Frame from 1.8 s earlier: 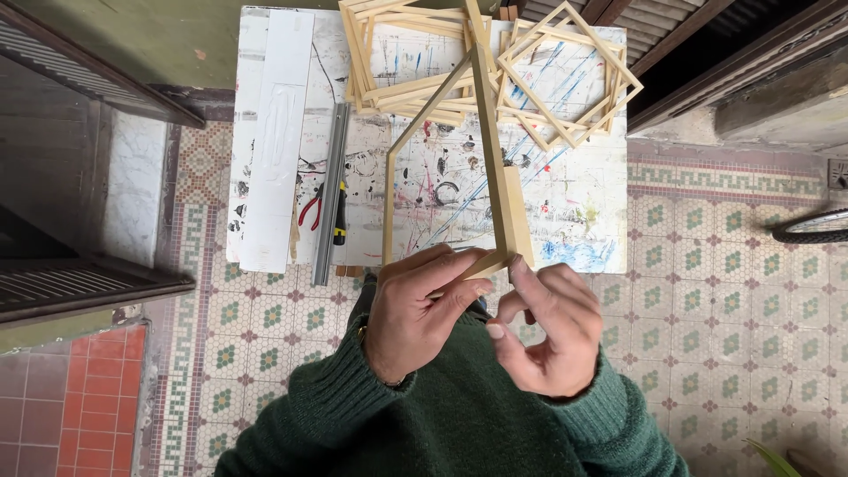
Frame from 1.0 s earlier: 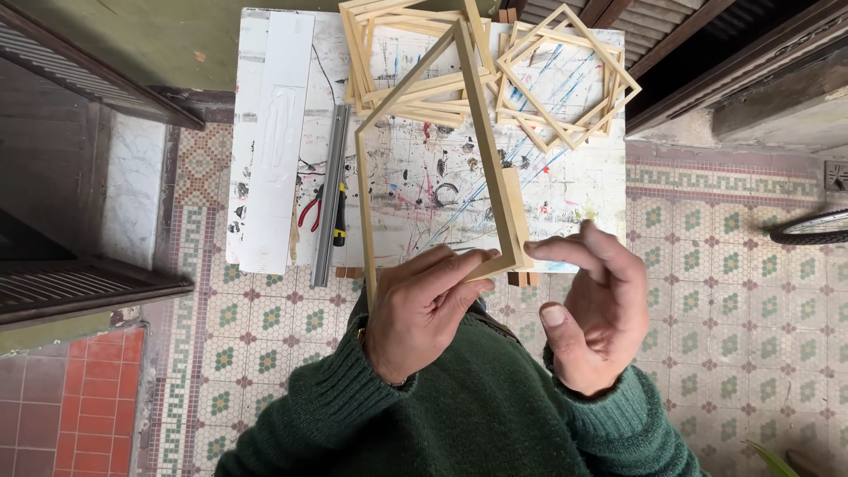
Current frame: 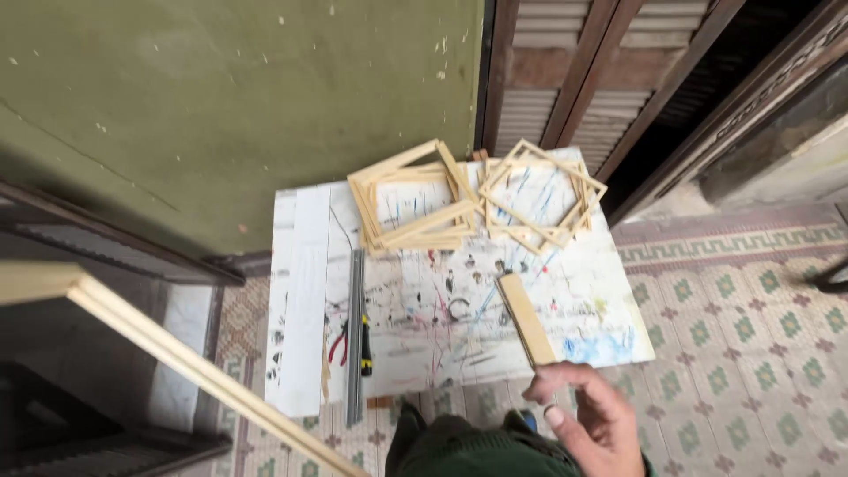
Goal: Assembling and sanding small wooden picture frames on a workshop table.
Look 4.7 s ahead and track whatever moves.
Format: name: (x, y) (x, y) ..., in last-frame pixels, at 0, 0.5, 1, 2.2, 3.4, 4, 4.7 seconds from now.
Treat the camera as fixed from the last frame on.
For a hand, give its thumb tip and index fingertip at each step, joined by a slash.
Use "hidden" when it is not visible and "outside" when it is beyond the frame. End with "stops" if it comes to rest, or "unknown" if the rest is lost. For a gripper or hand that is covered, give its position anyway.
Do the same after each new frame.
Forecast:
large rectangular wooden picture frame: hidden hidden (377, 245) (386, 258) (414, 257) (406, 257) (415, 265)
right hand: (551, 410)/(544, 374) (531, 406)/(524, 368) (502, 335)/(551, 227) (504, 378)/(573, 294) (611, 318)/(524, 268) (571, 444)/(503, 303) (542, 405)/(513, 301)

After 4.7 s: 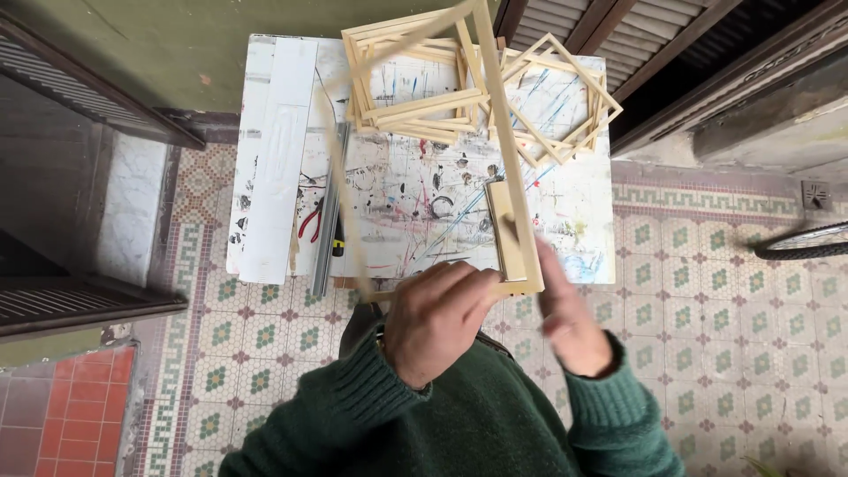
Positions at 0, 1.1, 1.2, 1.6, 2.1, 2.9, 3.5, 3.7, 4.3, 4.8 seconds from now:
large rectangular wooden picture frame: (428, 167) (430, 259) (433, 266) (449, 270) (452, 290) (442, 293) (442, 256) (436, 258) (450, 257) (347, 257)
left hand: (496, 291)/(494, 277) (473, 302)/(443, 270) (467, 301)/(440, 273) (454, 295)/(449, 257) (434, 286)/(432, 264) (436, 298)/(439, 279) (416, 264)/(432, 236) (380, 251)/(400, 215) (378, 252)/(384, 212) (399, 248)/(409, 229)
right hand: (547, 325)/(529, 222) (479, 305)/(465, 281) (479, 309)/(465, 286) (480, 304)/(462, 291) (475, 313)/(454, 305) (469, 317)/(452, 308) (507, 314)/(519, 222) (522, 291)/(552, 214) (514, 249)/(520, 215) (433, 270)/(444, 209)

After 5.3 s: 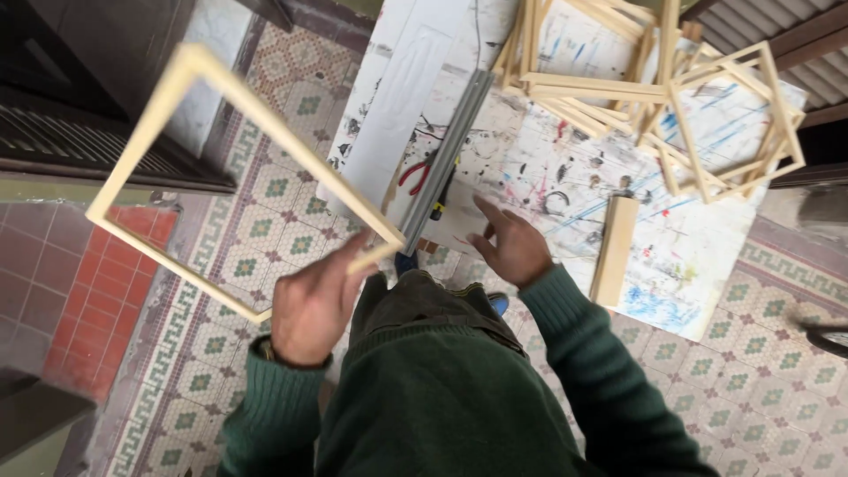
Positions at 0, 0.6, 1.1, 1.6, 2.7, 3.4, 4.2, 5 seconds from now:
large rectangular wooden picture frame: (238, 192) (248, 219) (265, 192) (351, 137) (248, 239) (208, 266) (380, 153) (478, 164)
left hand: (363, 263)/(355, 229) (349, 290)/(352, 254) (362, 266)/(368, 235) (442, 244)/(455, 214) (374, 285)/(359, 258) (325, 300)/(310, 275) (452, 259)/(474, 225) (532, 295)/(557, 259)
right hand: (471, 238)/(481, 195) (427, 168)/(421, 132) (443, 159)/(431, 139) (592, 269)/(549, 245) (482, 229)/(474, 198) (423, 167)/(417, 133) (600, 279)/(567, 246) (639, 341)/(623, 305)

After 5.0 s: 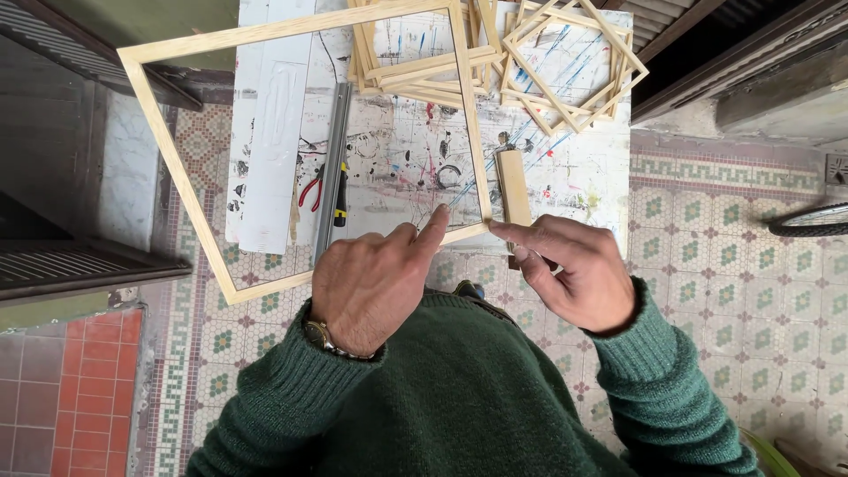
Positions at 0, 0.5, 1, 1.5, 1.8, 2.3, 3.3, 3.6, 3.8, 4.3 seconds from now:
right hand: (524, 255)/(495, 227) (522, 246)/(495, 229) (529, 244)/(495, 235) (514, 243)/(483, 231) (513, 246)/(480, 228) (513, 243)/(485, 228) (485, 266)/(458, 201) (494, 278)/(475, 222) (507, 289)/(496, 242) (464, 300)/(490, 258)

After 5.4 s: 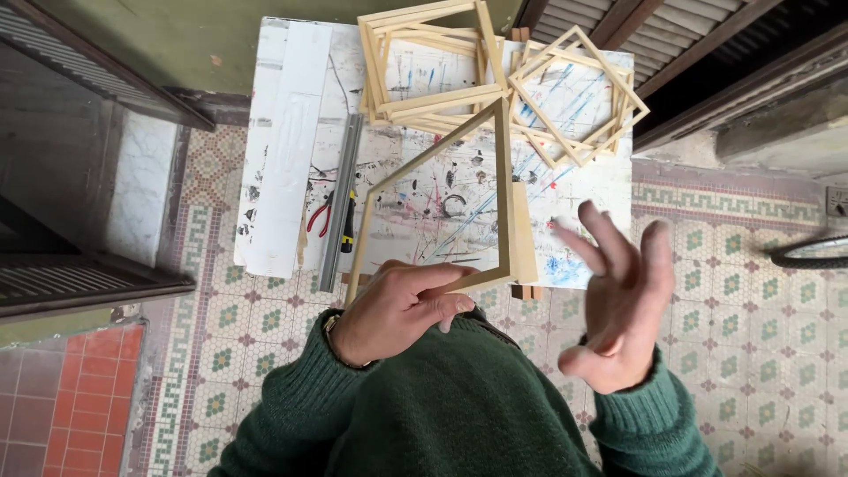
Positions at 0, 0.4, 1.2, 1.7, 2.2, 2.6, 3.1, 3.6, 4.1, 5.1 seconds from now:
large rectangular wooden picture frame: (435, 219) (454, 229) (414, 204) (413, 204) (412, 206) (434, 216) (437, 219) (441, 221) (444, 222) (393, 174)
left hand: (462, 297)/(478, 267) (476, 305)/(496, 284) (471, 289)/(482, 257) (479, 297)/(488, 260) (478, 298)/(485, 266) (478, 305)/(491, 277) (478, 311)/(491, 284) (481, 313)/(494, 284) (477, 308)/(484, 296) (470, 310)/(479, 284)
right hand: (555, 355)/(639, 215) (697, 397)/(702, 194) (674, 329)/(551, 265) (527, 396)/(538, 269) (495, 381)/(534, 276) (608, 399)/(669, 265) (619, 425)/(704, 266) (569, 417)/(688, 305) (537, 410)/(598, 354) (629, 307)/(658, 227)

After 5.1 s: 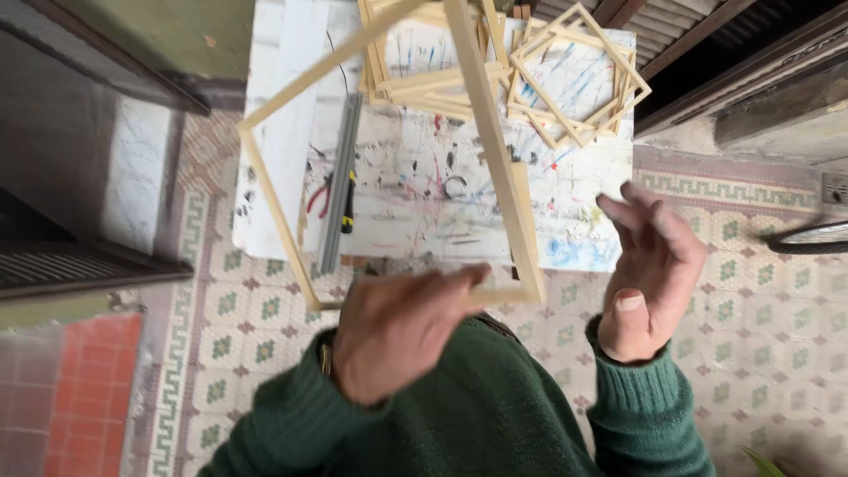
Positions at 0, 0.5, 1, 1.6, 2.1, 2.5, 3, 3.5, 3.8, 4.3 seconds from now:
large rectangular wooden picture frame: (387, 172) hidden hidden (391, 160) (404, 171) (398, 171) (386, 159) (369, 202) (388, 210) (387, 202)
right hand: (627, 303)/(655, 222) (581, 309)/(577, 248) (589, 353)/(597, 282) (511, 294)/(487, 182) (503, 168)/(561, 49) (483, 263)/(512, 168) (545, 286)/(576, 228) (501, 303)/(523, 220) (462, 269)/(473, 214) (471, 255)/(496, 205)

